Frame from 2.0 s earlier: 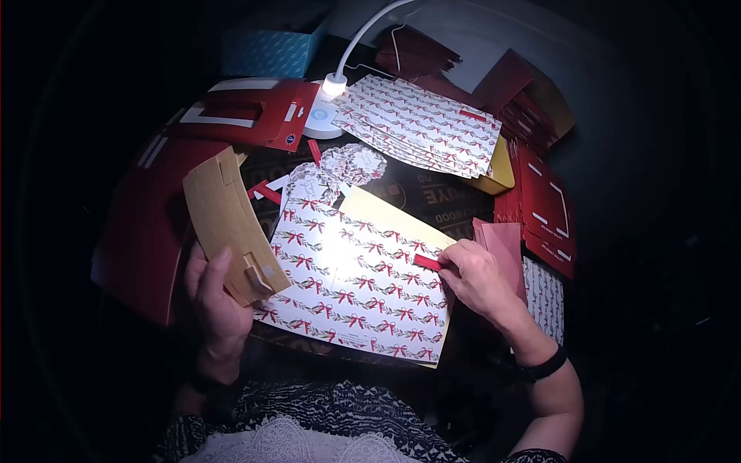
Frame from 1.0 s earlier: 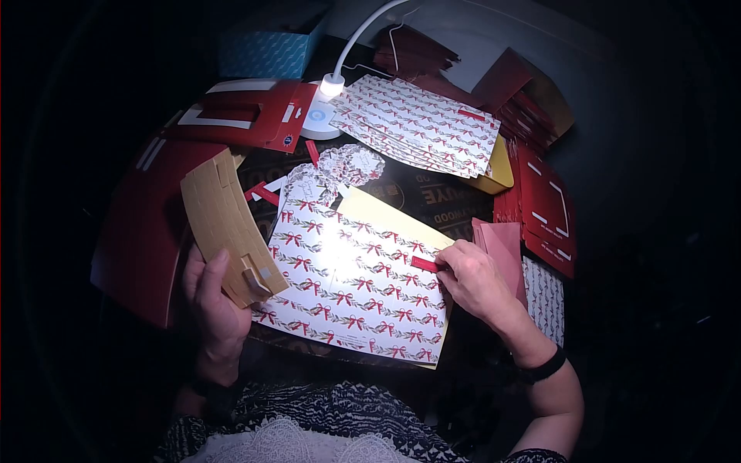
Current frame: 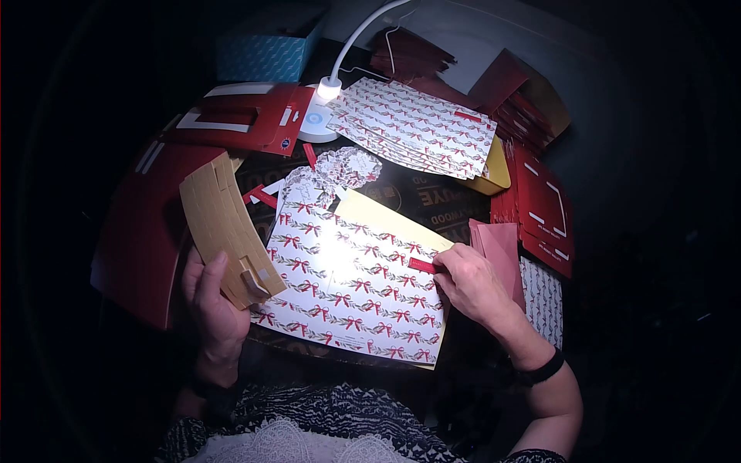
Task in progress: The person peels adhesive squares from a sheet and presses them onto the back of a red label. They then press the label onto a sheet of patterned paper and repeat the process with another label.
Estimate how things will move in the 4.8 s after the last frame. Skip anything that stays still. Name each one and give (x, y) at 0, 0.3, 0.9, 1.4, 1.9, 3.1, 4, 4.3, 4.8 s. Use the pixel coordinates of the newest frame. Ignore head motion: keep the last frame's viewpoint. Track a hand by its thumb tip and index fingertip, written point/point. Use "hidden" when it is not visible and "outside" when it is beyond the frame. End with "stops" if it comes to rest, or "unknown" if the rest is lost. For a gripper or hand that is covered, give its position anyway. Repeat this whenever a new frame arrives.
bow-patterned paper sheet: (354, 293) (354, 293) (357, 288) (354, 287) (361, 298) (357, 318) (356, 314) (359, 314) (363, 319)
red label strip: (423, 266) (422, 269) (425, 266) (425, 266) (434, 279) (432, 301) (443, 304) stops
left hand: (215, 255)/(221, 226) (214, 258)/(222, 229) (215, 254)/(222, 226) (216, 254)/(224, 228) (220, 255)/(228, 226) (217, 242)/(221, 213) (200, 244)/(209, 216) (214, 234)/(225, 208) (213, 225)/(222, 217)
right hand: (441, 276)/(441, 266) (444, 283)/(441, 274) (453, 273)/(437, 262) (458, 265)/(449, 260) (461, 265)/(461, 267) (410, 397)/(438, 344) (440, 384)/(453, 348) (452, 362)/(459, 337) (454, 365)/(454, 350)

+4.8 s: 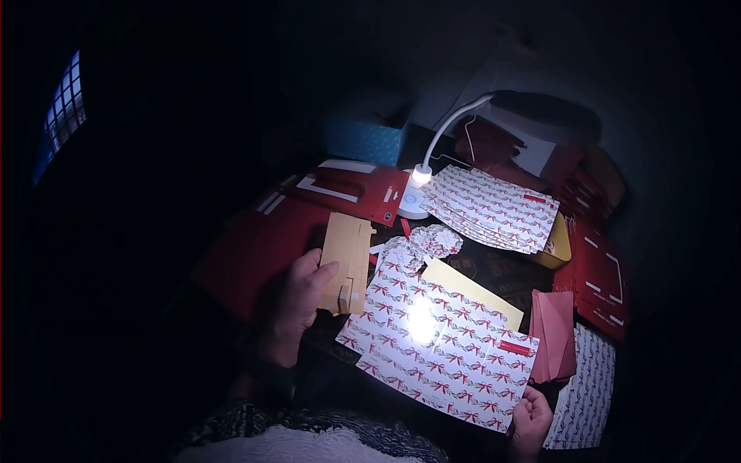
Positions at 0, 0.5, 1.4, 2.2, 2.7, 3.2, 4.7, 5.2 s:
tan sheet of adhesive squares: (345, 263) (329, 249) (326, 245) (326, 245) (326, 245) (326, 245) (379, 228) (489, 271)
bow-patterned paper sheet: (446, 359) (443, 364) (460, 359) (486, 329) (588, 248) (520, 197) (482, 203) (482, 203)
red label strip: (515, 348) (509, 353) (517, 351) (553, 303) (645, 243) hidden (514, 196) (514, 196)
left hand: (335, 263)/(342, 258) (323, 257)/(322, 246) (421, 393)/(441, 380) (425, 378)/(438, 361) (361, 312)/(364, 305) (356, 308)/(361, 302) (364, 273)/(375, 255) (474, 283)/(480, 282)
right hand: (519, 403)/(520, 390) (516, 408)/(515, 398) (541, 389)/(533, 370) (550, 381)/(559, 365) (632, 310)/(632, 297) (572, 220)/(570, 211) (491, 314)/(480, 307) (505, 295)/(497, 297)

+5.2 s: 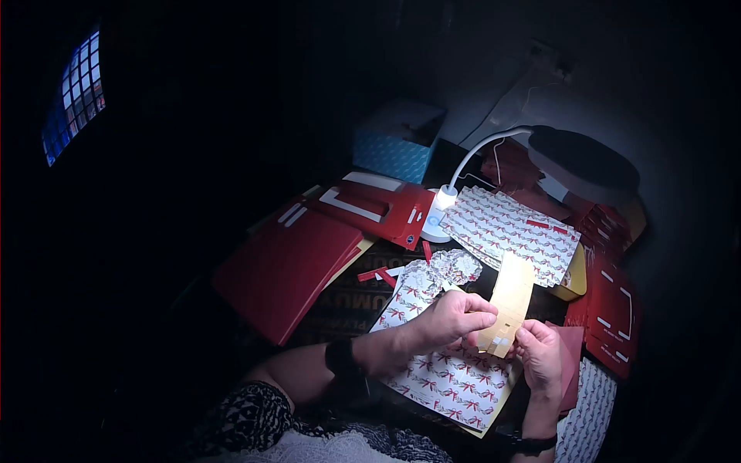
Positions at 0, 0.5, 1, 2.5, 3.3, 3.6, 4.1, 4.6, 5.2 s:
tan sheet of adhesive squares: (508, 303) (505, 310) (487, 302) (489, 289) (481, 281) (481, 280) (483, 274) (483, 268) (486, 287)
left hand: (494, 317)/(499, 315) (488, 312)/(483, 316) (482, 311)/(490, 312) (483, 314)/(490, 304) (475, 297)/(482, 288) (473, 298)/(479, 287) (473, 302)/(479, 285) (474, 301)/(481, 286) (481, 315)/(489, 300)
right hand: (522, 328)/(514, 329) (524, 329)/(517, 332) (512, 326)/(501, 332) (492, 331)/(505, 327) (497, 328)/(503, 322) (495, 331)/(503, 323) (504, 327)/(510, 319) (509, 327)/(523, 316) (495, 329)/(501, 320)

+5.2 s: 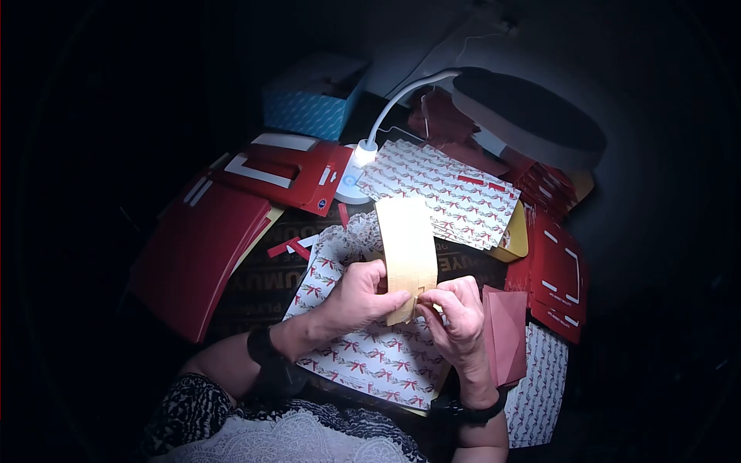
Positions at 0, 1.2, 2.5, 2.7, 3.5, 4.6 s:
tan sheet of adhesive squares: (409, 257) (407, 263) (404, 261) (401, 261) (370, 231) (370, 231)
small adhesive square: hidden hidden (416, 306) (431, 294) (443, 307) (433, 320)
left hand: (404, 292)/(413, 273) (403, 292)/(413, 283) (402, 287)/(410, 275) (403, 285)/(412, 273) (376, 255)/(384, 240) (373, 253)/(383, 244)
right hand: (423, 305)/(427, 297) (420, 310)/(423, 305) (425, 307)/(427, 305) (434, 304)/(437, 301) (452, 306)/(443, 304) (435, 321)/(435, 320)

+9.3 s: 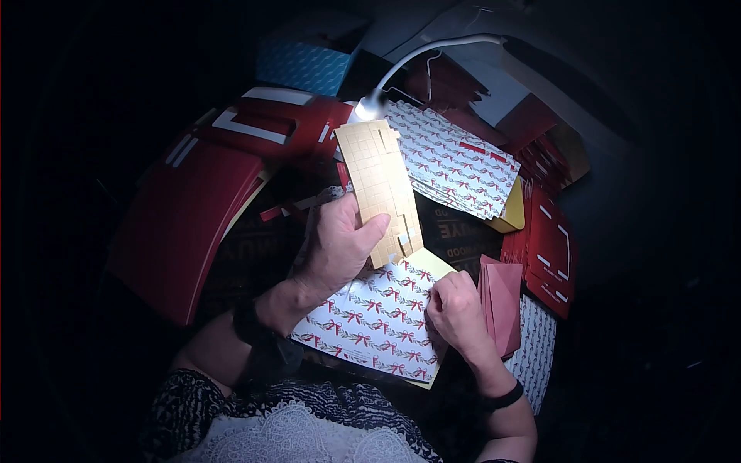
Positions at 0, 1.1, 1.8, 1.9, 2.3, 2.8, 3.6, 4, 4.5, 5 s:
tan sheet of adhesive squares: (381, 191) (377, 193) (377, 189) (376, 189) (325, 149) (203, 161) (210, 164) (210, 165) (213, 166) (222, 168)
red label strip: (343, 175) (343, 175) (343, 175) (343, 175) (343, 175) (343, 175) (343, 175) (343, 175) (340, 175) (360, 177)
left hand: (384, 216)/(394, 205) (379, 218)/(387, 205) (379, 212)/(388, 200) (380, 209)/(385, 198) (332, 166)/(340, 159) (215, 180)/(225, 165) (226, 188)/(236, 181) (224, 191)/(233, 183) (228, 192)/(235, 185) (234, 192)/(240, 181)
right hand: (436, 296)/(439, 297) (531, 224)/(528, 224) (513, 215)/(516, 219) (512, 214)/(513, 217) (515, 215)/(514, 212) (522, 210)/(519, 198) (378, 210)/(358, 190) (377, 199)/(373, 192) (343, 178)/(364, 183) (370, 186)/(369, 176)

